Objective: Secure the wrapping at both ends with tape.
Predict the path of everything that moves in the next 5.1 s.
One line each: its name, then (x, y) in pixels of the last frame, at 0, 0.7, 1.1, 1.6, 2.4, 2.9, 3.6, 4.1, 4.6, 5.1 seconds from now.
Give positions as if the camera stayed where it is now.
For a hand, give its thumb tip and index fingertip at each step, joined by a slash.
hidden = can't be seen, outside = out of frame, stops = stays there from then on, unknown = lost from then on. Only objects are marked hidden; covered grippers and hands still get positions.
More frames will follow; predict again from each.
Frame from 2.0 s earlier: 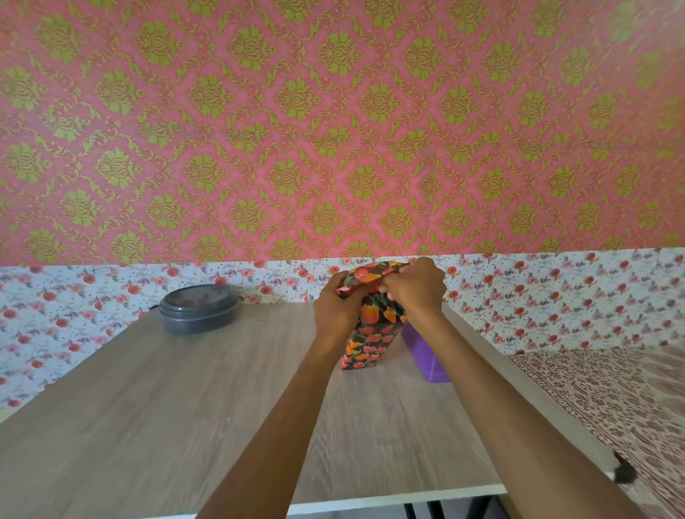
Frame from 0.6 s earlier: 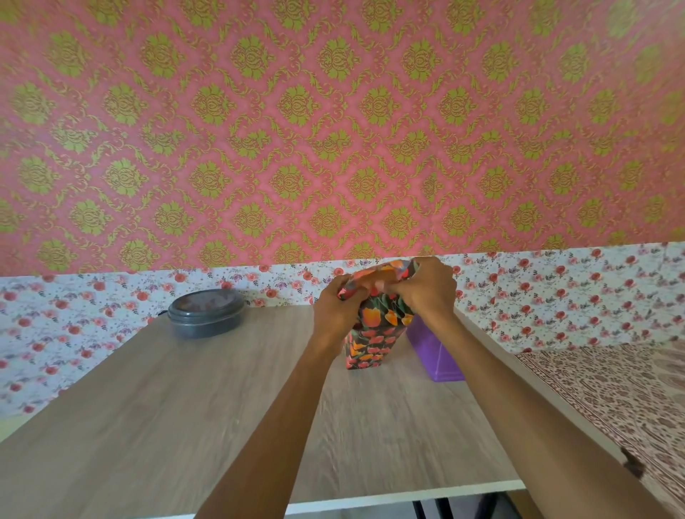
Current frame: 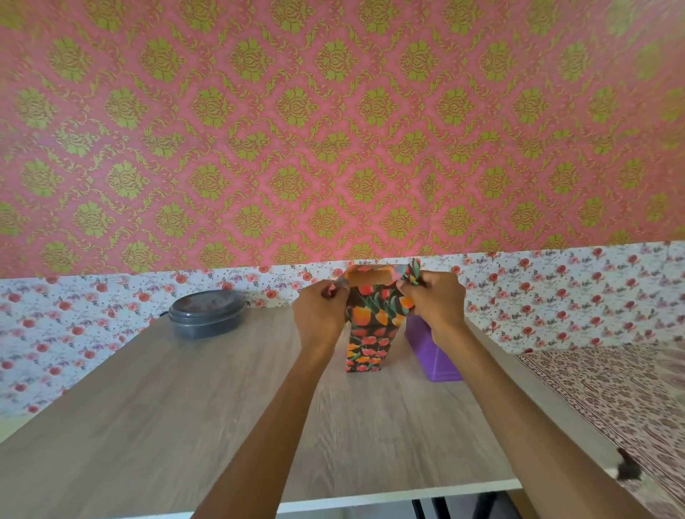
box wrapped in tulip paper: (372, 321) (372, 325) (369, 326) (368, 322) (371, 320) (369, 322) (369, 324) (367, 318) (362, 352) (362, 354)
left hand: (346, 281)/(347, 296) (340, 280)/(345, 269) (327, 283)/(346, 281) (332, 277)/(345, 273) (335, 270)/(335, 265) (331, 286)/(344, 278) (345, 266)/(340, 284) (349, 282)/(343, 284) (350, 366)/(340, 359) (355, 363)/(341, 356)
right hand: (396, 283)/(399, 288) (414, 284)/(407, 272) (419, 292)/(404, 289) (403, 279)/(406, 265) (408, 271)/(414, 267) (412, 292)/(404, 279) (384, 274)/(395, 278) (393, 286)/(391, 281) (391, 360)/(393, 359) (384, 357)/(393, 357)

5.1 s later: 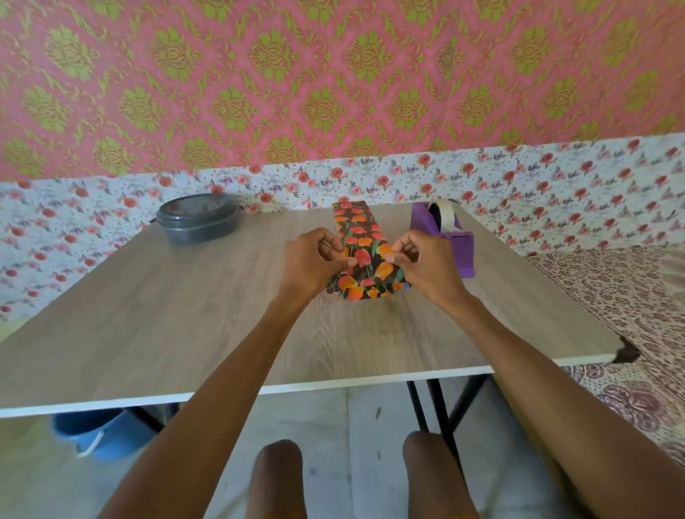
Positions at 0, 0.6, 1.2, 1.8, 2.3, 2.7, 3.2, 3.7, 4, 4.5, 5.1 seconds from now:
box wrapped in tulip paper: (363, 251) (362, 251) (362, 251) (370, 251) (389, 247) (395, 245) stops
left hand: (356, 261)/(340, 254) (342, 285)/(334, 269) (341, 283)/(352, 233) (374, 278)/(366, 232) (391, 276)/(384, 230) (397, 275)/(387, 227) stops
right hand: (386, 255)/(397, 255) (391, 277)/(399, 255) (404, 284)/(406, 267) (412, 284)/(414, 268) (428, 280)/(430, 261) (467, 219)/(465, 232) (453, 220)/(457, 222) (459, 234)/(459, 231) (458, 241)/(459, 235) (468, 246)/(475, 244) (468, 247)/(470, 245)

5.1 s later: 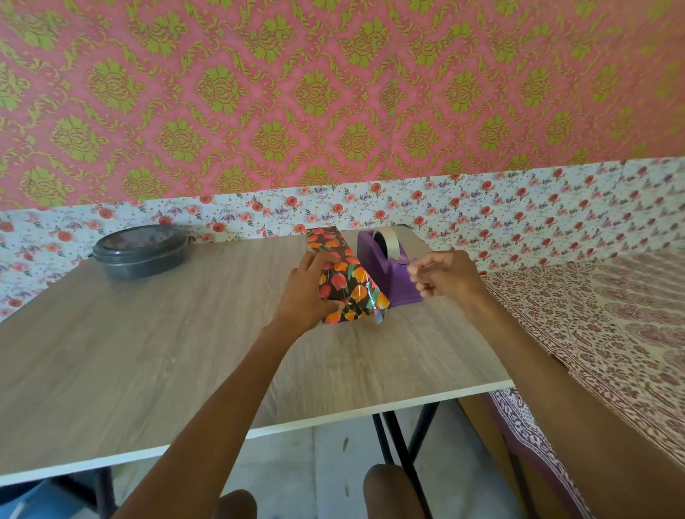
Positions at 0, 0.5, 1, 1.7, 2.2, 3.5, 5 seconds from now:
box wrapped in tulip paper: (342, 276) (336, 274) (339, 274) (338, 274) (342, 274) (290, 290) (290, 293)
clear tape strip: (412, 272) (360, 291) (356, 290) (349, 291) (348, 298) hidden hidden
left hand: (345, 303)/(333, 259) (342, 305)/(333, 260) (342, 303)/(331, 258) (339, 307)/(331, 260) (339, 308)/(331, 261) (277, 303)/(281, 295) (282, 314)/(285, 310)
right hand: (411, 275)/(413, 273) (352, 302)/(367, 267) (345, 293)/(373, 287) (345, 289)/(371, 285) (346, 301)/(377, 292) (310, 312)/(306, 291) (313, 303)/(312, 305)

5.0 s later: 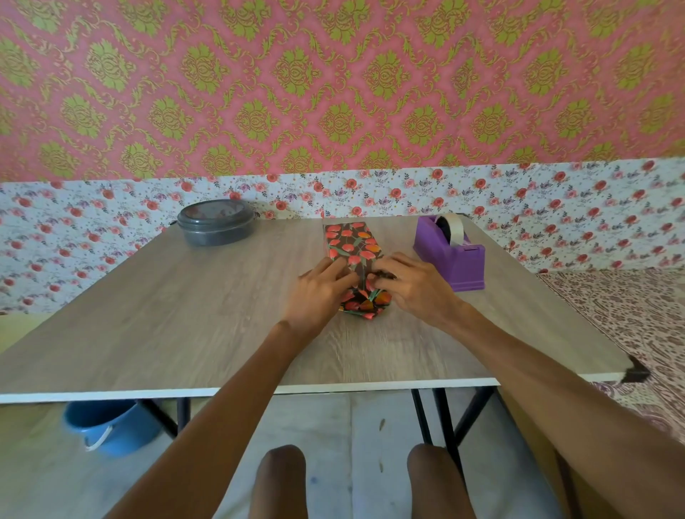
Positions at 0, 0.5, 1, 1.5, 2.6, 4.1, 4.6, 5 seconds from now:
box wrapped in tulip paper: (356, 268) (354, 266) (352, 267) (356, 266) (396, 261) (395, 262) (390, 258) (387, 259)
clear tape strip: hidden hidden hidden hidden hidden (446, 275) (409, 270) (403, 271)
left hand: (347, 287)/(350, 284) (351, 283)/(351, 282) (359, 285)/(358, 260) (359, 287)/(357, 260) (403, 283)/(400, 245) (403, 285)/(398, 249) (405, 286)/(396, 255) (400, 286)/(394, 257)
right hand: (379, 278)/(376, 281) (401, 286)/(384, 288) (369, 284)/(394, 285) (365, 294)/(377, 253) (464, 242)/(467, 245) (448, 275)/(445, 276) (403, 281)/(413, 223) (394, 285)/(411, 224)

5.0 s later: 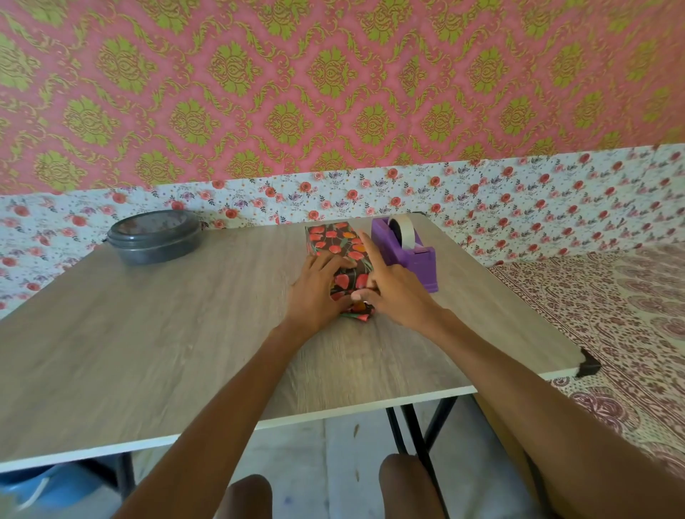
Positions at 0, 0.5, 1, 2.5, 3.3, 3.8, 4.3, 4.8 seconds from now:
box wrapped in tulip paper: (342, 269) (341, 268) (344, 269) (300, 267) (313, 280) stops
left hand: (358, 295)/(349, 265) (353, 302)/(349, 267) (354, 295)/(349, 259) (302, 278)/(286, 262) (295, 299)/(308, 291) (298, 304)/(303, 296) stops
right hand: (351, 295)/(364, 230) (357, 286)/(369, 229) (374, 284)/(378, 266) (333, 279)/(340, 289) (344, 294)/(331, 288) (342, 291)/(335, 292) (333, 298)/(328, 292) (326, 306)/(326, 309)

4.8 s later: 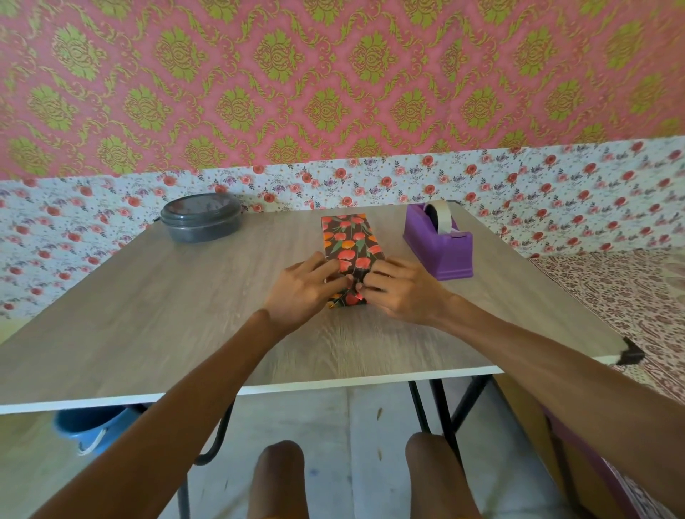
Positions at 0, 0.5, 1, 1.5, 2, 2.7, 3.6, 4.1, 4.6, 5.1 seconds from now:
box wrapped in tulip paper: (352, 258) (350, 257) (354, 256) (356, 257) (389, 251) (392, 249) (391, 251) (391, 250) (383, 248) (382, 249)
clear tape strip: hidden hidden hidden hidden hidden hidden (470, 262) (412, 275) (397, 267) (392, 267)
left hand: (338, 283)/(344, 278) (353, 270)/(351, 248) (354, 287)/(353, 252) (357, 289)/(353, 253) (398, 287)/(382, 246) (403, 282)/(384, 243) (399, 283)/(385, 245) (399, 284)/(386, 245) (402, 282)/(386, 245) (388, 293)/(383, 246)
right hand: (365, 283)/(364, 286) (361, 285)/(361, 288) (366, 283)/(368, 284) (360, 289)/(382, 256) (405, 294)/(414, 257) (450, 231)/(451, 233) (465, 267)/(472, 269) (415, 294)/(401, 252) (391, 285)/(397, 220) (397, 281)/(406, 214)

